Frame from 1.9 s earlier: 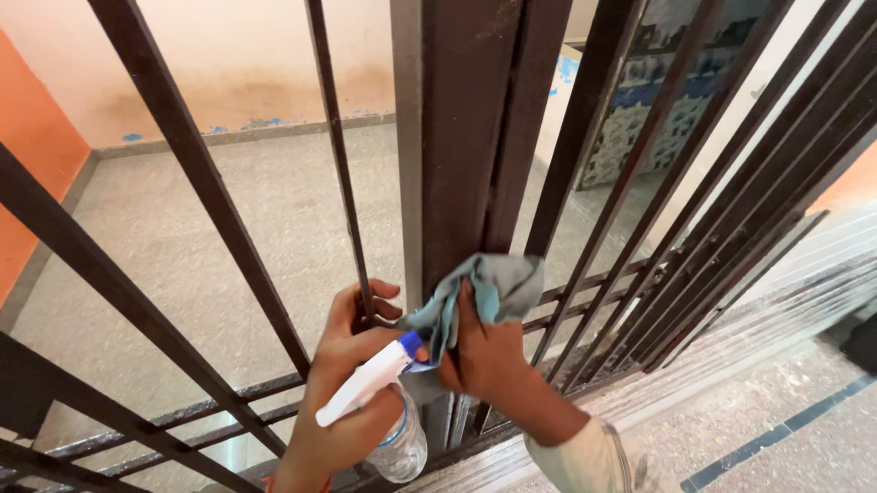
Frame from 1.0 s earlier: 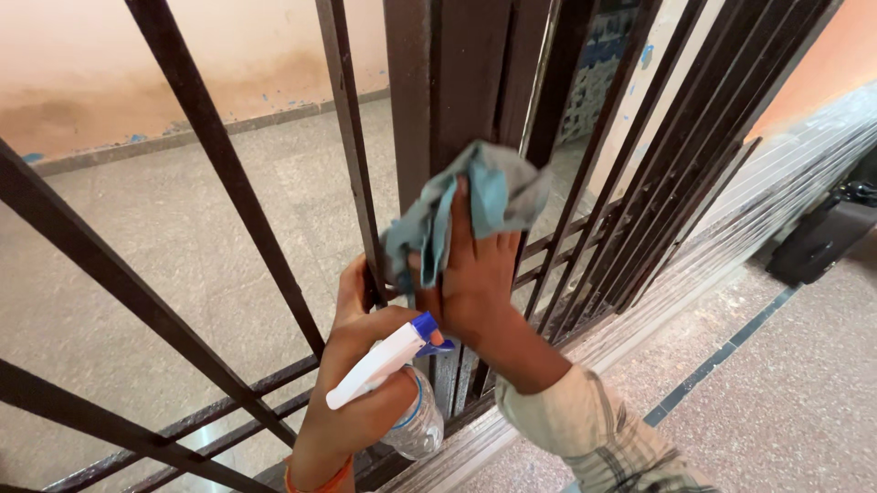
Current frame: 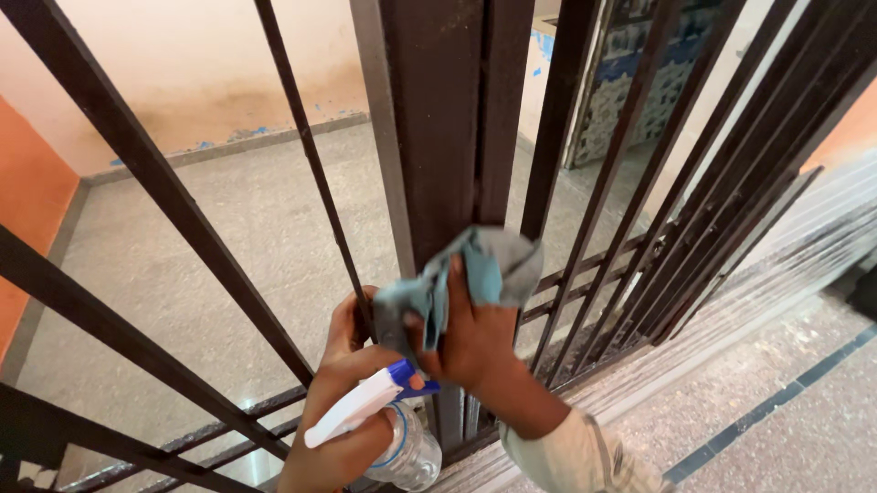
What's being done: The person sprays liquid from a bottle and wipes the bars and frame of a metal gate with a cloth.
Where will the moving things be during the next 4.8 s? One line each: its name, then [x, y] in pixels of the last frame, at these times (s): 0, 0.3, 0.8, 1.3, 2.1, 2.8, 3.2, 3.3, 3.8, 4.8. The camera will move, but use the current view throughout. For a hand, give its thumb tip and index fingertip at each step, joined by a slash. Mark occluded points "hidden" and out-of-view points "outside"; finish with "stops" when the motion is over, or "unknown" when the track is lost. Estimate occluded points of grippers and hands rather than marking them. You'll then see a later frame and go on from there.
clear spray bottle with white and blue trigger: [384, 425] [384, 417] [380, 428] [350, 431] [333, 455] [331, 440] [331, 452] [332, 452] [336, 435] [330, 446]
blue-grey cloth: [463, 281] [472, 357] [472, 334] [481, 321] [461, 311] [453, 418] [446, 418] [450, 387] [456, 389] [448, 342]
left hand: [380, 406]/[413, 383] [374, 412]/[408, 378] [375, 419]/[408, 385] [358, 416]/[392, 389] [345, 435]/[375, 406] [329, 438]/[373, 403] [347, 438]/[377, 397] [346, 442]/[376, 400] [346, 436]/[378, 385] [335, 440]/[369, 396]
right hand: [412, 318]/[453, 262] [418, 396]/[453, 345] [432, 374]/[459, 322] [422, 358]/[465, 315] [396, 365]/[450, 301] [414, 437]/[441, 406] [423, 441]/[439, 395] [419, 418]/[435, 368] [410, 415]/[441, 378] [392, 377]/[441, 333]

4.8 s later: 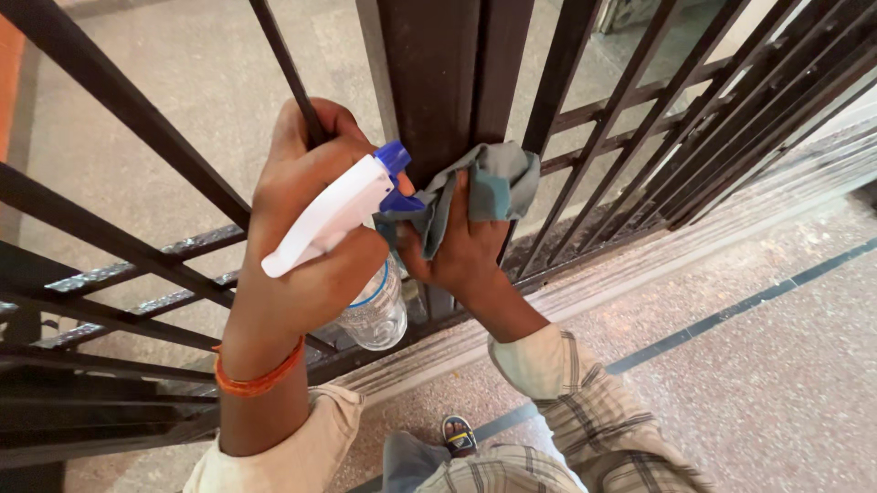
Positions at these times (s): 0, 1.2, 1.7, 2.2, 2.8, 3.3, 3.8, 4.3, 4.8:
blue-grey cloth: [469, 189] [448, 347] [445, 348] [443, 345] [438, 335] [461, 327] [463, 284] [459, 232] [440, 318]
right hand: [408, 226]/[463, 177] [462, 370]/[458, 338] [448, 340]/[454, 330] [453, 333]/[458, 321] [455, 322]/[465, 308] [454, 327]/[460, 319] [461, 297]/[461, 296] [458, 255]/[458, 249] [440, 329]/[428, 324]

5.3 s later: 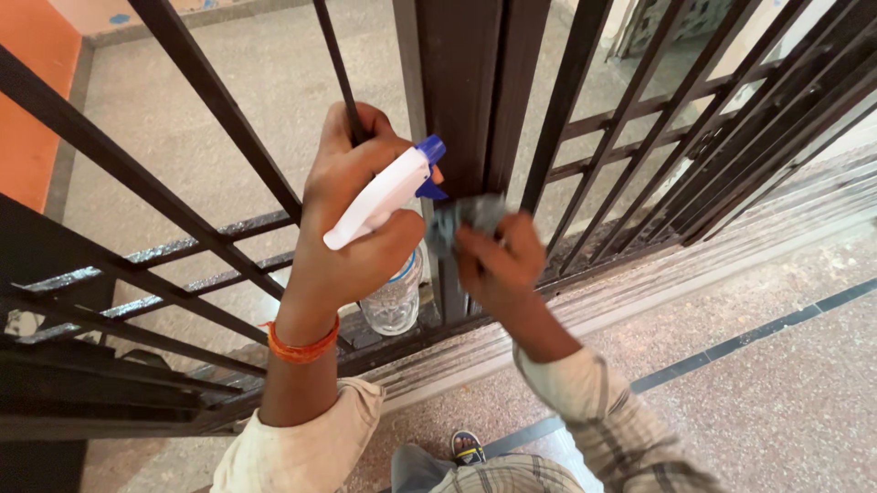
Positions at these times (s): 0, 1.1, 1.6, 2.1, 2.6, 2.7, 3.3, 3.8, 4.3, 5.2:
clear spray bottle with white and blue trigger: [385, 230] [413, 229] [307, 312] [347, 276] [345, 279] [343, 277] [334, 278] [332, 278] [341, 277] [341, 272]
blue-grey cloth: [466, 220] [509, 225] outside [535, 127] [547, 11] [527, 77] [533, 9] [498, 164] [523, 196] [488, 269]
left hand: [398, 218]/[426, 179] [445, 200]/[460, 178] [321, 293]/[344, 250] [351, 257]/[362, 213] [364, 252]/[377, 208] [360, 250]/[374, 209] [354, 252]/[366, 215] [347, 253]/[360, 213] [355, 252]/[371, 214] [353, 245]/[364, 206]
right hand: [468, 239]/[463, 234] [499, 228]/[495, 220] [569, 9]/outside [523, 156]/[512, 127] [526, 47]/[517, 12] [519, 102]/[506, 71] [522, 20]/outside [498, 168]/[489, 152] [511, 227]/[503, 200] [489, 285]/[475, 258]

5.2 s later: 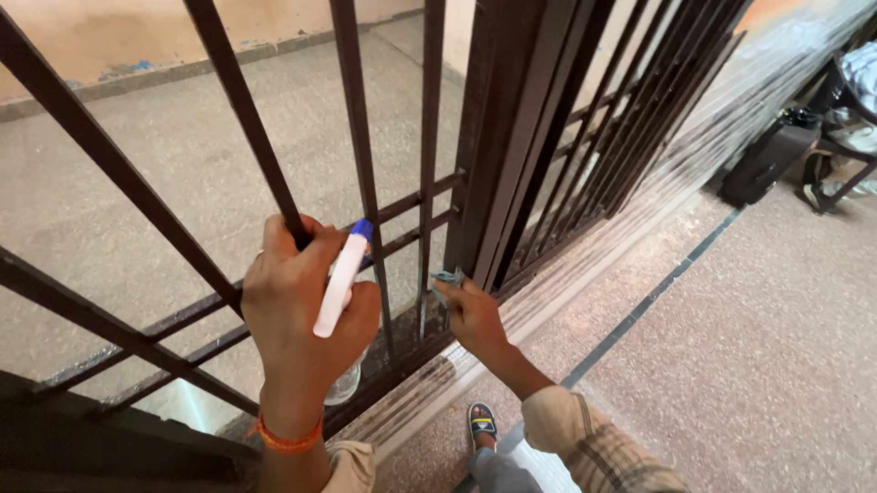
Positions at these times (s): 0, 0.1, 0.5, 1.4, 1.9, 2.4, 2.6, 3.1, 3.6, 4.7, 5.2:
clear spray bottle with white and blue trigger: [343, 310] [344, 306] [353, 280] [341, 304] [349, 276] [347, 276] [341, 283] [349, 292] [342, 294] [337, 299] [336, 300]
blue-grey cloth: [447, 282] [451, 260] [457, 231] [448, 242] [443, 269] [435, 306] [434, 306] [451, 353] [420, 322] [440, 330] [462, 338]
left hand: [348, 280]/[351, 239] [348, 281]/[353, 240] [358, 262]/[354, 226] [351, 279]/[347, 239] [356, 266]/[349, 226] [355, 266]/[348, 224] [352, 267]/[346, 227] [360, 276]/[356, 239] [354, 275]/[346, 236] [346, 276]/[344, 236] [340, 280]/[340, 240]
right hand: [450, 297]/[433, 275] [453, 284]/[435, 259] [445, 249]/[439, 234] [448, 256]/[437, 247] [433, 284]/[430, 285] [425, 320]/[431, 324] [427, 320]/[429, 319] [451, 349]/[445, 332] [423, 331]/[411, 315] [436, 340]/[443, 309] [455, 343]/[460, 314]

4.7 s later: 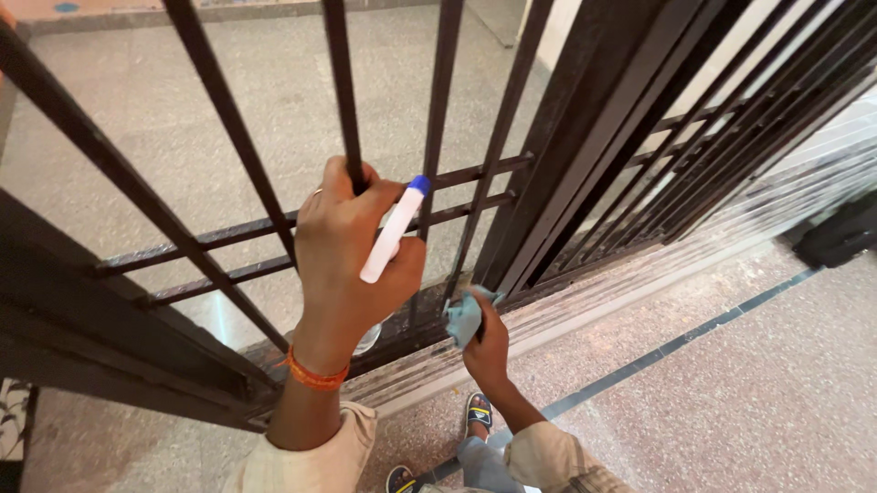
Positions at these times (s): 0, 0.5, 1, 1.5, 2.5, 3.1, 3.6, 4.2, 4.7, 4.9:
clear spray bottle with white and blue trigger: [385, 255] [384, 256] [393, 244] [401, 238] [389, 254] [384, 253] [386, 251] [383, 253] [377, 263] [376, 269]
blue-grey cloth: [467, 315] [487, 328] [446, 302] [443, 308] [448, 282] [436, 315] [446, 285] [460, 240] [437, 317] [496, 266]
left hand: [398, 235]/[404, 196] [391, 238]/[400, 199] [401, 233]/[403, 192] [409, 229]/[411, 187] [399, 235]/[406, 196] [393, 239]/[399, 198] [394, 235]/[400, 195] [393, 236]/[400, 196] [388, 245]/[395, 200] [387, 250]/[393, 204]
right hand: [461, 323]/[475, 295] [479, 331]/[491, 304] [440, 312]/[458, 284] [444, 316]/[445, 294] [446, 281]/[449, 268] [434, 311]/[437, 300] [446, 285]/[444, 279] [450, 238]/[451, 242] [440, 319]/[442, 296] [482, 279]/[494, 251]

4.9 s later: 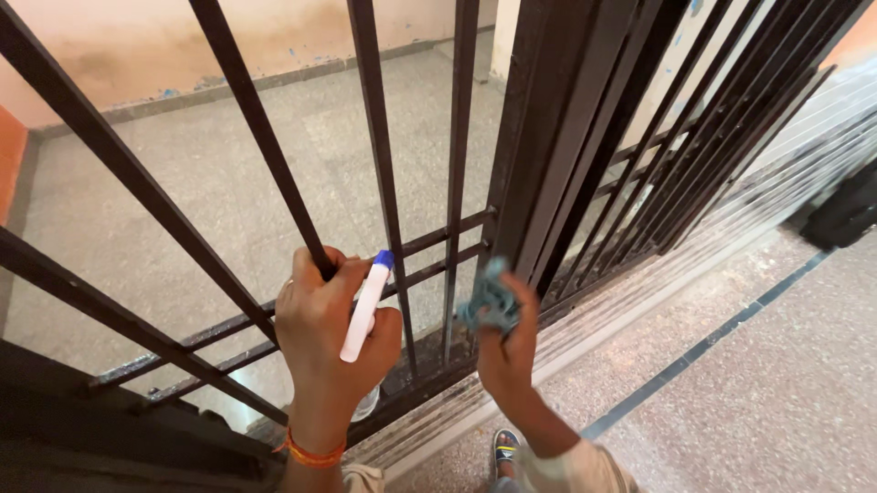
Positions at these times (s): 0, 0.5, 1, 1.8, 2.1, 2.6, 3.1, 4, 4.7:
clear spray bottle with white and blue trigger: [364, 329] [362, 340] [369, 338] [385, 316] [386, 307] [388, 308] [386, 309] [387, 321] [330, 396]
blue-grey cloth: [486, 301] [452, 298] [465, 186] [461, 176] [468, 231] [473, 143] [469, 150] [410, 160] [396, 209]
left hand: [373, 309]/[373, 266] [371, 317]/[369, 273] [376, 316]/[372, 272] [390, 297]/[387, 254] [391, 289]/[388, 248] [395, 292]/[394, 247] [393, 288]/[391, 248] [398, 298]/[404, 262] [346, 382]/[354, 336]
right hand: [475, 316]/[483, 287] [463, 317]/[462, 279] [468, 207]/[471, 176] [472, 201]/[464, 157] [467, 244]/[456, 203] [472, 163]/[466, 116] [470, 168]/[461, 126] [428, 193]/[407, 147] [400, 228]/[370, 184]

